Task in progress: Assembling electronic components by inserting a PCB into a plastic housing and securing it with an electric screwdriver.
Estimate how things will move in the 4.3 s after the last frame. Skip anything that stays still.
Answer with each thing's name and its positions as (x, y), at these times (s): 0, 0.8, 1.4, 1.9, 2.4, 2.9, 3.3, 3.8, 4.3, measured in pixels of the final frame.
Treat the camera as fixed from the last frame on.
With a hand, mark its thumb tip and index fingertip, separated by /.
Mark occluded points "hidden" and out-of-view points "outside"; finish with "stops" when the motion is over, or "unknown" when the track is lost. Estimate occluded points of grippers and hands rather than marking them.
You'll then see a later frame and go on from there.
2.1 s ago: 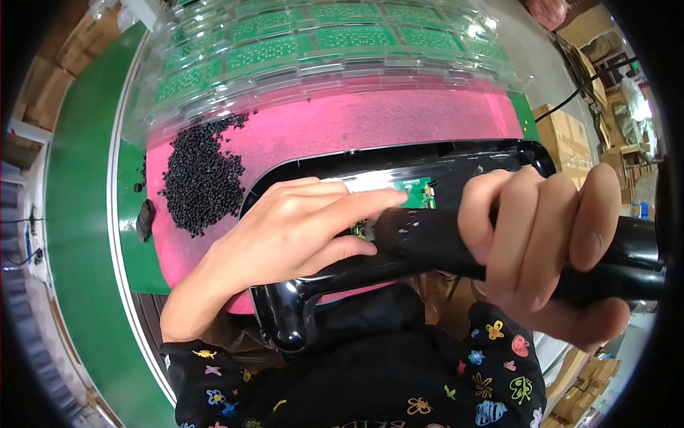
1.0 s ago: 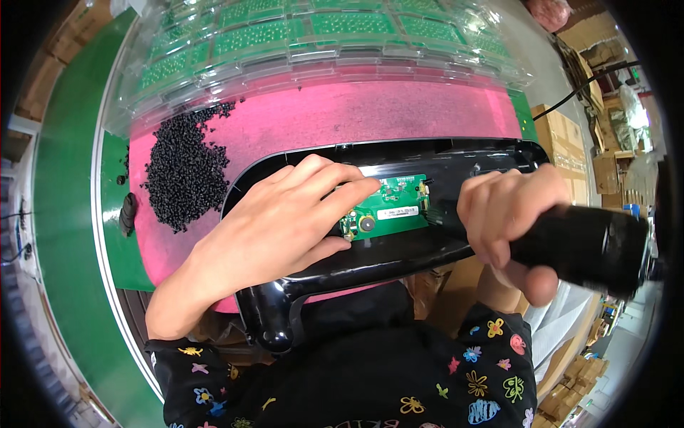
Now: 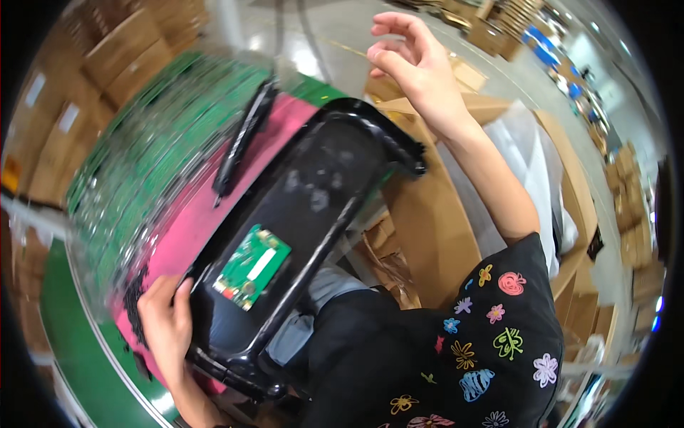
black plastic housing: (283, 230) hidden hidden outside stops
green circuit board: (252, 266) hidden hidden hidden outside stops
black plastic housing: hidden (480, 186) (509, 200) (567, 98) (312, 224) (275, 232) (276, 237) (268, 240) (268, 240)
green circuit board: hidden hidden hidden hidden hidden (160, 89) (154, 83) (174, 210) (250, 260)
left hand: (185, 282)/(181, 282) outside/(116, 426) (92, 410)/(78, 393) (94, 383)/(91, 373) (220, 262)/(202, 242) (192, 252)/(183, 257) (190, 254)/(182, 254) (176, 254)/(141, 217) (234, 299)/(214, 253)
right hand: (371, 52)/(375, 23) (489, 185)/(498, 171) (546, 172)/(544, 160) (608, 128)/(611, 110) (272, 195)/(279, 174) (181, 95)/(168, 91) (175, 89)/(158, 83) (185, 184)/(157, 192) (279, 221)/(271, 218)

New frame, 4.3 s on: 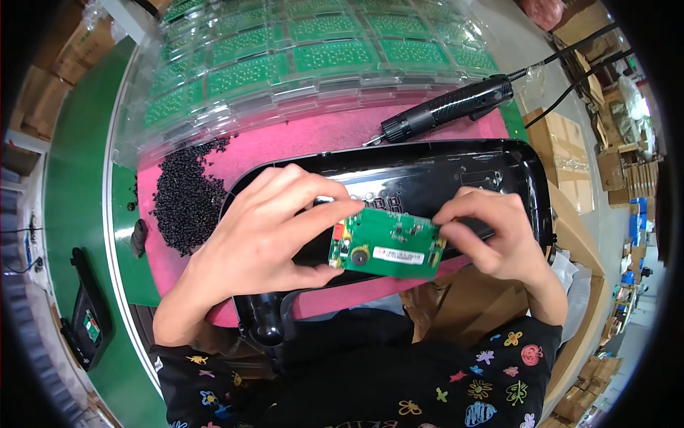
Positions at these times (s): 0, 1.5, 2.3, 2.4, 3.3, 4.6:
black electric screwdriver: (447, 109) (447, 109) (447, 109) (447, 109) (441, 82) (399, 191)
green circuit board: (387, 243) (366, 212) (373, 210) (366, 208) stops
handful of small black screws: hidden hidden hidden hidden (221, 154) (311, 182)
left hand: (325, 261)/(354, 206) (319, 249)/(332, 186) (328, 246)/(339, 183) (334, 237)/(336, 182) (222, 181)/(223, 169) (290, 201)/(284, 183)
right hand: (445, 229)/(442, 222) (415, 231)/(409, 177) (420, 231)/(412, 168) (428, 238)/(418, 161) (466, 38)/(509, 33) (638, 287)/(595, 143)

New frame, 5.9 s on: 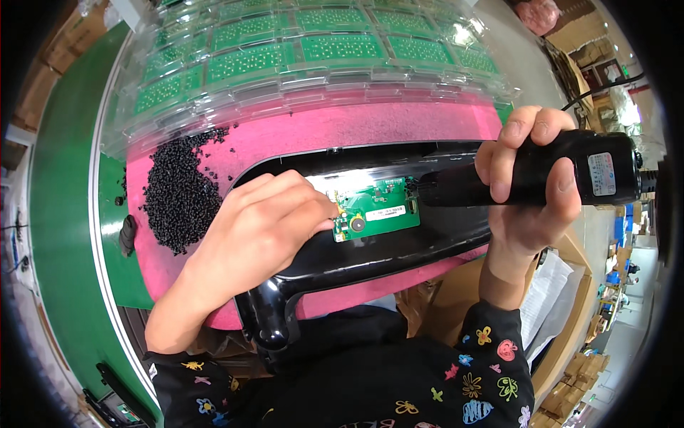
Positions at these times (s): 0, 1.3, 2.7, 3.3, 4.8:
black electric screwdriver: (529, 177) (484, 233) (473, 284) (481, 188) (457, 183)
handful of small black screws: hidden (339, 228) (342, 273) (327, 190) (322, 202)
left hand: (323, 230)/(325, 213) (333, 241)/(333, 223) (335, 273)/(348, 262) (317, 198)/(315, 181) (320, 210)/(314, 193)
right hand: (570, 169)/(533, 122) (600, 305)/(598, 221) (604, 346)/(610, 262) (520, 205)/(479, 121) (446, 208)/(428, 140)

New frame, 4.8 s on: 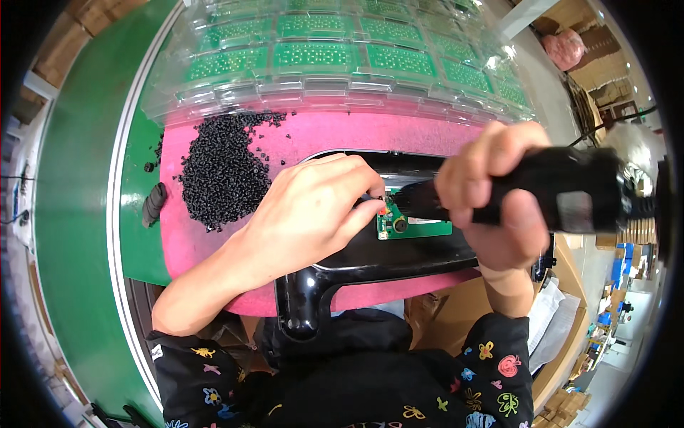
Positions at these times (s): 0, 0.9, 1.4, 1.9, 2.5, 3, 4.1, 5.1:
black electric screwdriver: (513, 193) (528, 241) (513, 254) (521, 257) (562, 240) (550, 222) (522, 156) (494, 137)
black plastic housing: (417, 219) (417, 219) (417, 219) (417, 219) (417, 219) (417, 219) (426, 246) (56, 261)
green circuit board: (415, 216) (415, 216) (415, 216) (415, 216) (415, 216) (415, 216) (419, 237) (60, 266)
left hand: (371, 206)/(369, 189) (377, 215)/(372, 203) (376, 217)/(370, 205) (377, 235)/(376, 218) (372, 241)/(394, 203) (364, 240)/(383, 212) (353, 193)/(357, 175) (71, 315)/(69, 292)
right hand: (520, 204)/(499, 155) (600, 301)/(586, 225) (504, 335)/(489, 241) (577, 331)/(565, 243) (604, 276)/(586, 217) (585, 235)/(556, 190) (563, 135)/(554, 137) (607, 258)/(620, 251)

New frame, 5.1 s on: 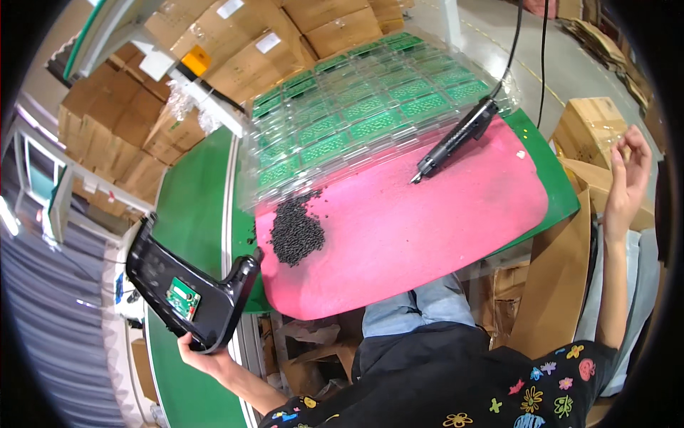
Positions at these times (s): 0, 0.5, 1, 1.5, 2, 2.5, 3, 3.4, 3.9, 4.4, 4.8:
black plastic housing: (182, 291) (171, 325) (178, 325) stops
green circuit board: (183, 299) (179, 325) (181, 334) stops
black plastic housing: hidden hidden hidden (620, 288) (620, 250) (596, 252) (593, 244) (626, 255) (650, 269) (504, 267) (445, 282)
left hand: (185, 331)/(186, 320) (180, 333)/(178, 335) (325, 236)/(332, 227) (381, 225)/(387, 221) (387, 225)/(394, 219) (393, 221)/(400, 218) (385, 226)/(393, 225) (382, 228)/(389, 228) (381, 221)/(387, 221) (362, 197)/(371, 190) (405, 260)/(415, 229)
right hand: (619, 149)/(626, 129) (614, 215)/(622, 198) (590, 268)/(586, 272) (627, 264)/(628, 272) (626, 192)/(632, 206) (582, 193)/(589, 202) (566, 141)/(575, 144) unknown

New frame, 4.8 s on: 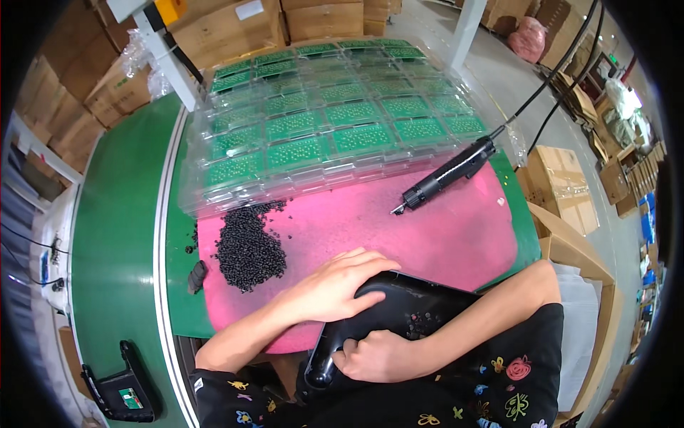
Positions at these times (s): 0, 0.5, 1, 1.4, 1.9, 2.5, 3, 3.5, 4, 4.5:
black plastic housing: (417, 321) (432, 332) (447, 328) (442, 323) (423, 245) (400, 261) (404, 258) (397, 254) stops
green circuit board: hidden hidden hidden hidden hidden (406, 56) (402, 43) (371, 219) (391, 283) (384, 255)
white foam wrapping sheet: (577, 321) (577, 321) (560, 351) (557, 358) (557, 358) hidden hidden hidden hidden hidden
left hand: (380, 298)/(393, 266) (354, 274)/(370, 261) (350, 268)/(365, 258) (337, 257)/(359, 247) (320, 251)/(358, 214) (322, 249)/(341, 219) (303, 246)/(336, 216) (335, 246)/(344, 200) (352, 303)/(369, 254) (352, 286)/(356, 238)
right hand: (355, 362)/(356, 356) (511, 271)/(521, 235) (578, 330)/(574, 329) (592, 361)/(599, 353) (528, 225)/(537, 186) (421, 73)/(415, 62) (417, 50)/(408, 33) (393, 207)/(377, 193) (433, 288)/(428, 260) (426, 268)/(413, 226)

